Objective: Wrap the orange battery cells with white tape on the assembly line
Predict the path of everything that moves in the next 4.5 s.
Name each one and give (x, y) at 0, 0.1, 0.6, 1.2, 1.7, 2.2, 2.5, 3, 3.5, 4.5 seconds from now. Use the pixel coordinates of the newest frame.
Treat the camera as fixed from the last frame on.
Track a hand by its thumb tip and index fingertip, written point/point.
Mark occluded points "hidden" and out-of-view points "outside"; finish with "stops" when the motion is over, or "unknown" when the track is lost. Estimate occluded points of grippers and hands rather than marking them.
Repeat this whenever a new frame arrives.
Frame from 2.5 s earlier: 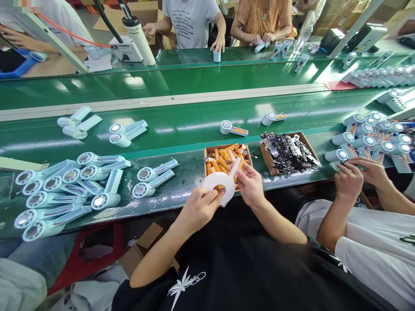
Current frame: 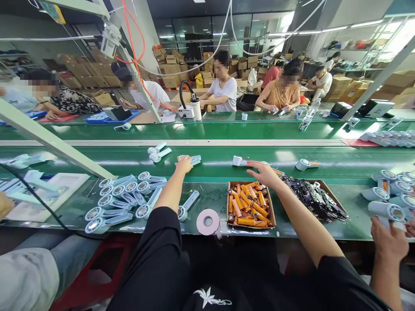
white tape roll: (207, 222) (207, 222) (209, 221) (211, 212) (174, 220) (214, 218) (219, 224) (216, 222) (227, 227) (234, 206)
orange battery cell: hidden hidden hidden hidden hidden (247, 181) (240, 195) (233, 207) (287, 179) (231, 162)
light blue fan housing: (241, 162) (251, 161) stops
light blue fan housing: (193, 159) (194, 161) (191, 177) (191, 177) (191, 177) (191, 177) (191, 177) (191, 177) (191, 177) (218, 169)
light blue fan housing: (193, 163) (194, 164) (194, 193) stops
left hand: (196, 167)/(195, 159) (196, 169)/(195, 162) (202, 235)/(210, 226) (203, 220)/(212, 215) (162, 222)/(170, 224) (213, 215)/(214, 211) (221, 222)/(218, 217) (221, 223)/(218, 218) (233, 216)/(230, 215) (214, 172)/(215, 172)
right hand: (248, 171)/(245, 165) (257, 183)/(254, 178) (270, 220)/(267, 218) (231, 238)/(234, 244) (230, 217)/(227, 212) (249, 184)/(242, 182) (240, 209)/(234, 203) (233, 224)/(225, 211) (284, 183)/(285, 172) (226, 167)/(224, 162)

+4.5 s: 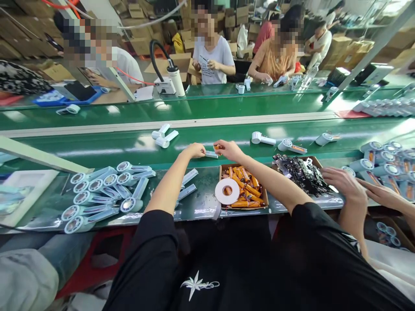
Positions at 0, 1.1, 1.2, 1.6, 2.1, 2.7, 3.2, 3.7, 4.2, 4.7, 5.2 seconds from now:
white tape roll: (227, 191) (227, 191) (227, 191) (224, 193) (204, 186) (204, 195) (226, 198) (231, 205) (231, 206) (231, 200) (236, 212)
orange battery cell: (219, 148) (233, 158) stops
orange battery cell: hidden hidden hidden hidden hidden (250, 185) (259, 183) (248, 195) (250, 192) (249, 203) (268, 218)
light blue fan housing: (207, 154) (213, 151) (249, 150) stops
left hand: (204, 156)/(205, 156) (214, 152)/(214, 148) (218, 170)/(221, 164) (216, 203)/(223, 195) (203, 194)/(208, 192) (209, 203)/(209, 198) (218, 208)/(228, 204) (218, 216)/(233, 210) (220, 219)/(234, 209) (216, 207)/(234, 207) (237, 225)/(243, 214)
right hand: (216, 150)/(214, 145) (217, 159)/(215, 155) (225, 152)/(219, 149) (253, 188)/(247, 186) (221, 234)/(221, 225) (249, 190)/(251, 184) (269, 185)/(268, 179) (256, 205)/(253, 209) (256, 206)/(254, 209) (252, 204)/(244, 193) (267, 225)/(267, 208)

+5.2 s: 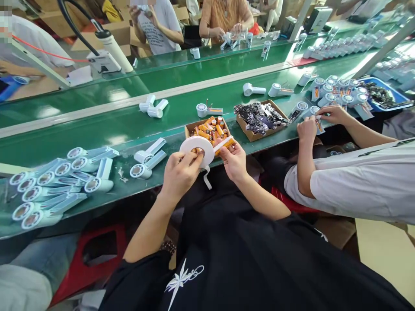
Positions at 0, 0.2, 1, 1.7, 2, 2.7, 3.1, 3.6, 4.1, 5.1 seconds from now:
white tape roll: (197, 151) (202, 162) (201, 136) stops
orange battery cell: (224, 145) (227, 152) (237, 129) (195, 64) (183, 81) (191, 93) (194, 96) hidden hidden (198, 81)
light blue fan housing: (158, 109) (158, 109) (158, 109) (182, 105) (186, 106) (191, 103) (193, 103) (191, 102) (194, 97) (191, 78)
light blue fan housing: (147, 103) (147, 103) (147, 103) (147, 103) (147, 103) (147, 103) (147, 103) (147, 103) (168, 86) (142, 133)
left hand: (202, 163)/(205, 152) (214, 173)/(207, 162) (161, 123)/(158, 122) (180, 117)/(185, 113) (186, 116)/(189, 115) (194, 114)/(194, 113) (197, 112)/(196, 110) (194, 100)/(196, 100) (176, 101)/(173, 97) (201, 150)/(202, 139)
right hand: (221, 147)/(225, 140) (222, 150)/(227, 143) (241, 134)/(249, 123) (209, 91)/(212, 79) (187, 91)/(186, 84) (197, 104)/(194, 101) (200, 106)/(197, 104) (197, 112)/(198, 111) (202, 106)/(202, 108) (205, 157)/(214, 158)

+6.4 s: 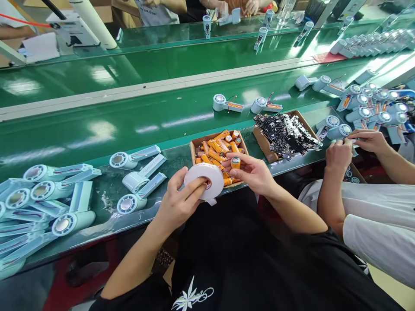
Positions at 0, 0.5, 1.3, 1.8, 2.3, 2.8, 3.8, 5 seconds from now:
white tape roll: (204, 181) (208, 180) (218, 160) (217, 162) (217, 162) (217, 162) (217, 162) (175, 157)
orange battery cell: (236, 168) (231, 173) (266, 131) (260, 151) (199, 125) (173, 114) hidden (202, 98)
light blue fan housing: (134, 157) (134, 157) (134, 157) (140, 152) (169, 125) (175, 124) (184, 122) (194, 103)
left hand: (196, 193)/(209, 186) (197, 191)/(213, 188) (214, 181)/(213, 164) (139, 159)/(145, 155) (175, 128)/(178, 128) (181, 118)/(182, 121) (187, 114)/(188, 118) (179, 172)/(179, 163)
right hand: (229, 174)/(225, 157) (224, 186)/(220, 163) (280, 127)/(296, 99) (270, 158)/(288, 131) unknown

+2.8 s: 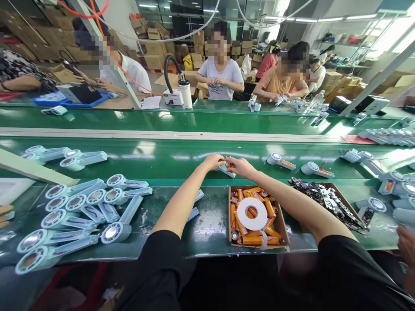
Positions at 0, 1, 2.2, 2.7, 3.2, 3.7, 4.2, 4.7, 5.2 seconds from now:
white tape roll: (252, 213) (252, 213) (219, 198) (237, 215) (247, 228) (245, 228) (251, 231) (257, 235) (255, 235)
orange battery cell: (226, 162) hidden (277, 175) stops
orange battery cell: hidden hidden (270, 230) (293, 211) (284, 219) (287, 222) (281, 221) (292, 227) (321, 217)
light blue fan housing: (222, 168) (228, 168) (263, 166) stops
left hand: (224, 162)/(224, 164) (230, 161)/(230, 163) (221, 214)/(226, 206) (234, 228)/(244, 223) (236, 240)/(253, 235) (228, 236)/(250, 235) (244, 239)/(259, 236) (262, 257)/(272, 247) (223, 217)/(224, 207)
right hand: (228, 170)/(224, 162) (230, 177)/(231, 171) (265, 240)/(263, 229) (304, 208)/(299, 198) (290, 242)/(293, 249) (288, 236)/(286, 216) (275, 234)/(270, 209) (288, 229)/(294, 216) (316, 224)/(334, 217)

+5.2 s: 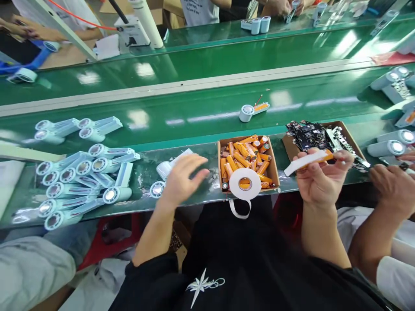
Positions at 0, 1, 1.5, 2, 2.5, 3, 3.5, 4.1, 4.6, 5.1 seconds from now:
white tape roll: (245, 183) (245, 183) (245, 183) (245, 183) (245, 183) (245, 183) (245, 183) (233, 179) (207, 173) (209, 174)
orange battery cell: (316, 158) (308, 184) (264, 139) (220, 93) (217, 113) (227, 118) (248, 128) stops
light blue fan housing: (171, 165) (172, 157) (168, 159) (202, 120) (211, 120) (216, 122) (238, 124) stops
left hand: (209, 172)/(210, 162) (175, 159)/(169, 157) (173, 162)/(176, 161) (201, 128)/(206, 128) (210, 118)/(212, 119) (216, 118)/(217, 119) (234, 168)/(239, 156) (228, 190)/(241, 184) (206, 186)/(212, 179) (205, 187)/(214, 180)
right hand: (309, 166)/(332, 157) (305, 184)/(319, 170) unknown

